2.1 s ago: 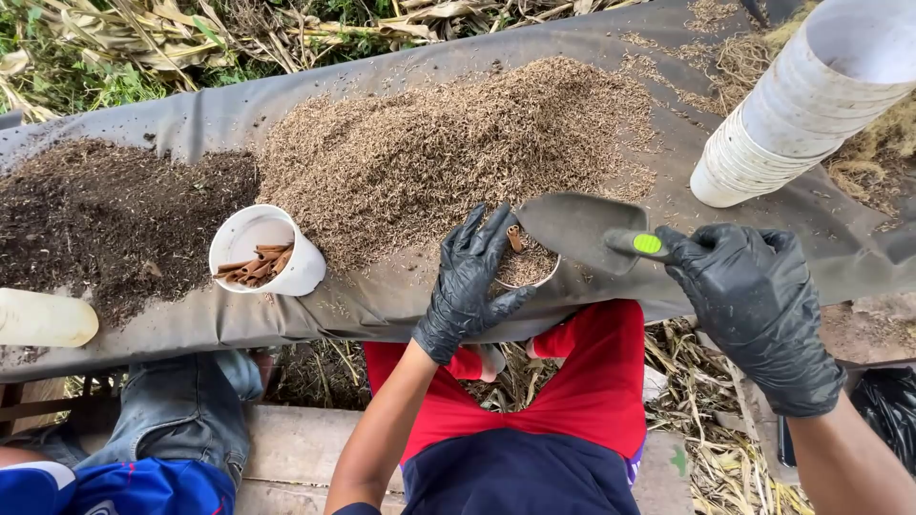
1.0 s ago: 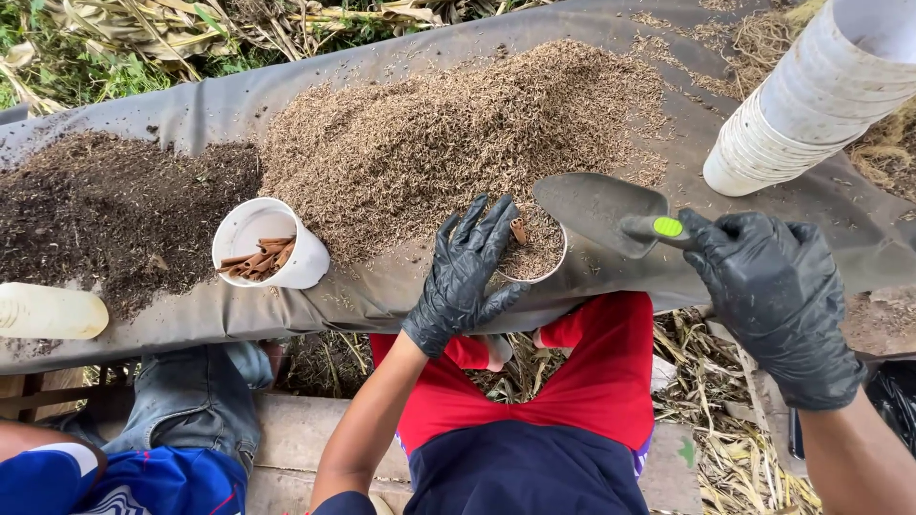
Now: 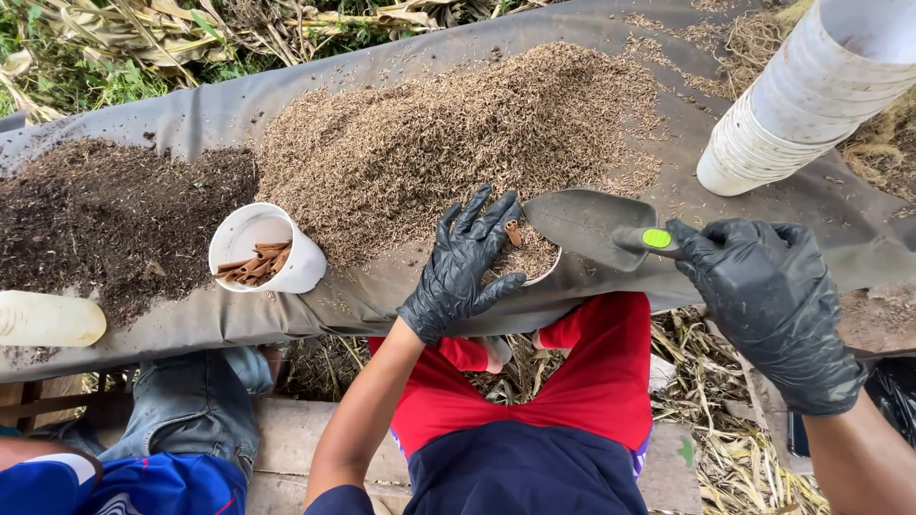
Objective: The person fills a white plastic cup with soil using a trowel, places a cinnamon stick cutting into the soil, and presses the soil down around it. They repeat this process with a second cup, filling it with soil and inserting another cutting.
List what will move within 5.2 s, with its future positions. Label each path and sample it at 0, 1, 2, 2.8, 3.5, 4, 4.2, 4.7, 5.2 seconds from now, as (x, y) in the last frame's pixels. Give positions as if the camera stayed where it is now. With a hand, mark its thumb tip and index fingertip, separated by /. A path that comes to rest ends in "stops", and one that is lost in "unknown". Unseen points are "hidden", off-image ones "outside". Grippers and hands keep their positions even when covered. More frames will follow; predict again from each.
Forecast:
grey garden trowel with green accents: (630, 237) (656, 228) (656, 216) (653, 235) (655, 230) (653, 229) (655, 230) (656, 230) (660, 219)
left hand: (525, 273)/(519, 207) (513, 285)/(507, 228) (534, 278)/(490, 209) (555, 279)/(487, 209) (556, 278)/(498, 209) (526, 275)/(520, 204) (529, 281)/(523, 209) (529, 278)/(527, 207) (560, 289)/(520, 197)
right hand: (676, 249)/(708, 253) (722, 257)/(696, 207) (702, 231)/(705, 202) (722, 259)/(696, 224) (740, 250)/(702, 219) (723, 241)/(697, 218) (723, 251)/(713, 214) (715, 248)/(705, 220) (705, 234)/(776, 216)

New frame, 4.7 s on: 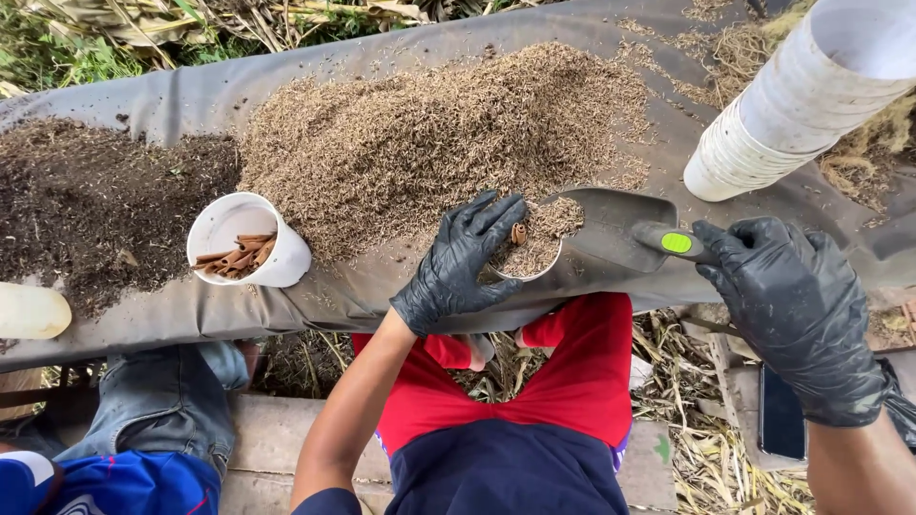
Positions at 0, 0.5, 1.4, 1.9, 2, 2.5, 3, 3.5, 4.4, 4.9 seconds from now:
grey garden trowel with green accents: (648, 235) (652, 223) (640, 219) (636, 232) (640, 229) (672, 197) (645, 183) stops
left hand: (522, 278)/(522, 207) (552, 290)/(515, 197) (543, 284)/(511, 200) (533, 284)/(518, 208) (530, 284)/(519, 206) (525, 282)/(536, 194) (526, 283)/(535, 204) (535, 295)/(532, 207) (530, 286)/(533, 211) (529, 285)/(534, 214)
right hand: (704, 254)/(696, 226) (694, 240)/(763, 224) (691, 236)/(688, 208) (690, 262)/(712, 227) (689, 251)/(723, 227) (710, 199)/(748, 224) (661, 213)/(678, 190) (586, 241)/(594, 191) (539, 282)/(535, 207) (535, 289)/(530, 226)

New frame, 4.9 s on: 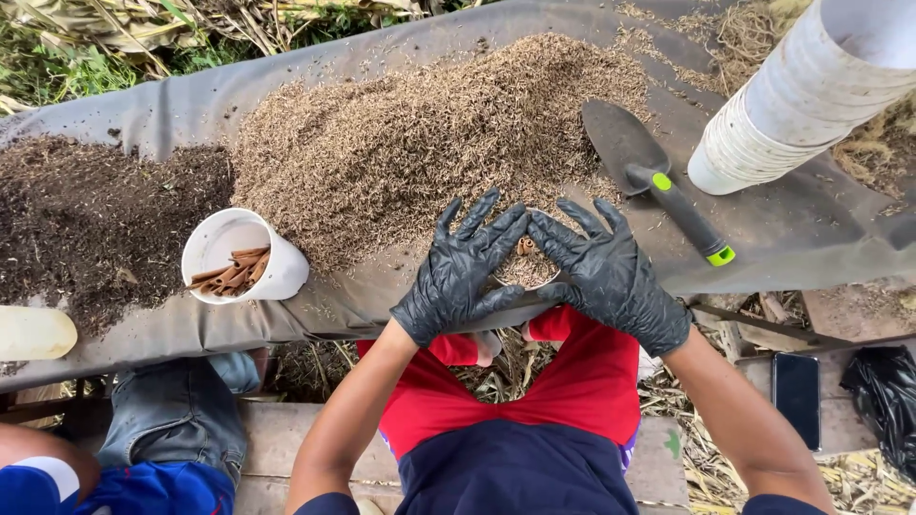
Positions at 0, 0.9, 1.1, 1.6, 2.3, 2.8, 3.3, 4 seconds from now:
left hand: (529, 293)/(532, 220) (513, 303)/(502, 233) (516, 308)/(513, 240) (518, 294)/(521, 243) (524, 301)/(521, 259) (521, 312)/(521, 270) (513, 295)/(521, 272) (520, 286)/(515, 232)
right hand: (537, 295)/(530, 229) (534, 314)/(541, 230) (530, 317)/(535, 245) (528, 309)/(531, 249) (575, 277)/(547, 250) (537, 302)/(534, 268) (532, 294)/(528, 272) (531, 289)/(524, 230)

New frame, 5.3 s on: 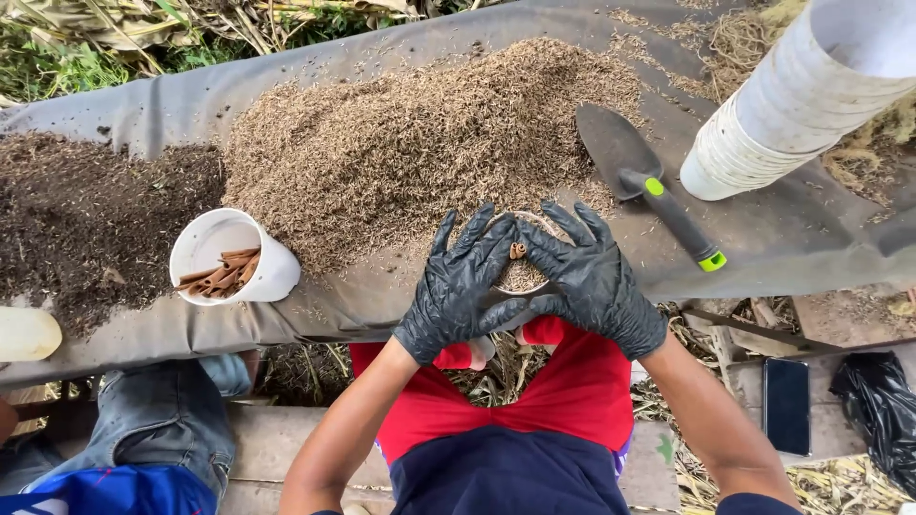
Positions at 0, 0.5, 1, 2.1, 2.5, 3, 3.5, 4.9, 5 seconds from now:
left hand: (525, 277)/(511, 217) (535, 305)/(519, 215) (536, 291)/(502, 212) (529, 318)/(508, 264) (520, 316)/(515, 272) (524, 300)/(507, 237) (533, 302)/(508, 222) (462, 252)/(487, 230) (519, 276)/(498, 238)
right hand: (524, 315)/(515, 233) (532, 315)/(527, 226) (521, 320)/(526, 228) (511, 325)/(517, 264) (512, 311)/(514, 274) (521, 306)/(534, 244) (518, 301)/(530, 231) (523, 307)/(524, 245) (524, 306)/(524, 244)

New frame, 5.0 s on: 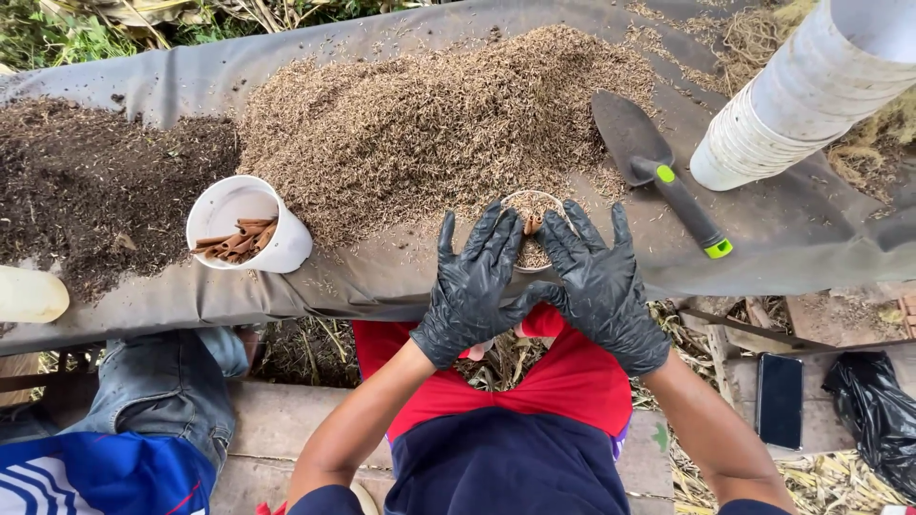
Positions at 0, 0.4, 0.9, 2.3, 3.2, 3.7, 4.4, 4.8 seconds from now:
left hand: (532, 258)/(512, 220) (537, 291)/(534, 240) (541, 285)/(532, 227) (543, 282)/(527, 219) (531, 273)/(528, 248) (527, 270)/(523, 236) (540, 272)/(525, 211) (542, 268)/(533, 202)
right hand: (535, 288)/(537, 228) (533, 287)/(536, 227) (528, 278)/(529, 218) (531, 288)/(540, 222) (538, 279)/(533, 251) (534, 279)/(535, 245) (537, 268)/(535, 216) (537, 262)/(528, 208)

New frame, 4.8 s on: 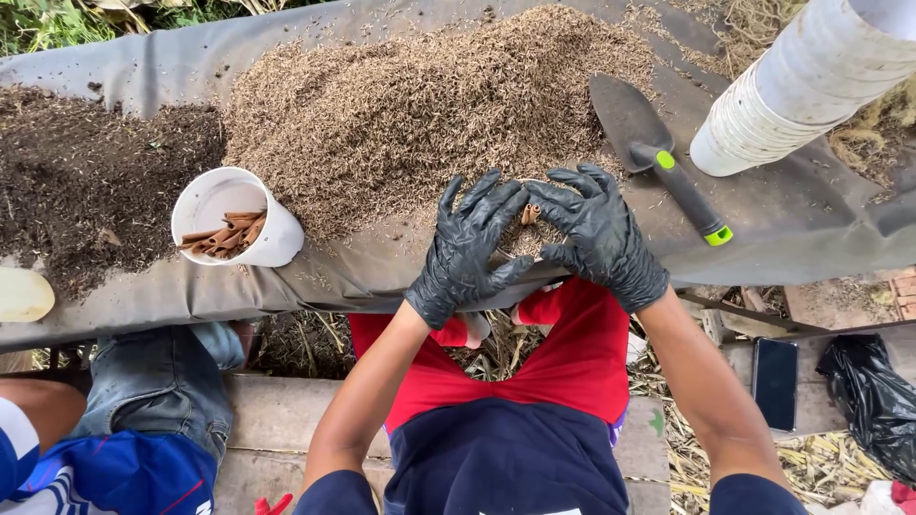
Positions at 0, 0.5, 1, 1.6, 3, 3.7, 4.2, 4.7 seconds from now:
white plastic cup of soil with a cinnamon stick: (530, 222) (527, 223) (527, 225) (527, 228) outside outside outside outside
left hand: (539, 257)/(529, 189) (514, 251)/(501, 189) (518, 264)/(517, 216) (528, 261)/(488, 198) outside outside outside outside
right hand: (535, 251)/(525, 196) (609, 208)/(613, 211) (552, 256)/(549, 222) (540, 249)/(569, 190) outside outside outside outside

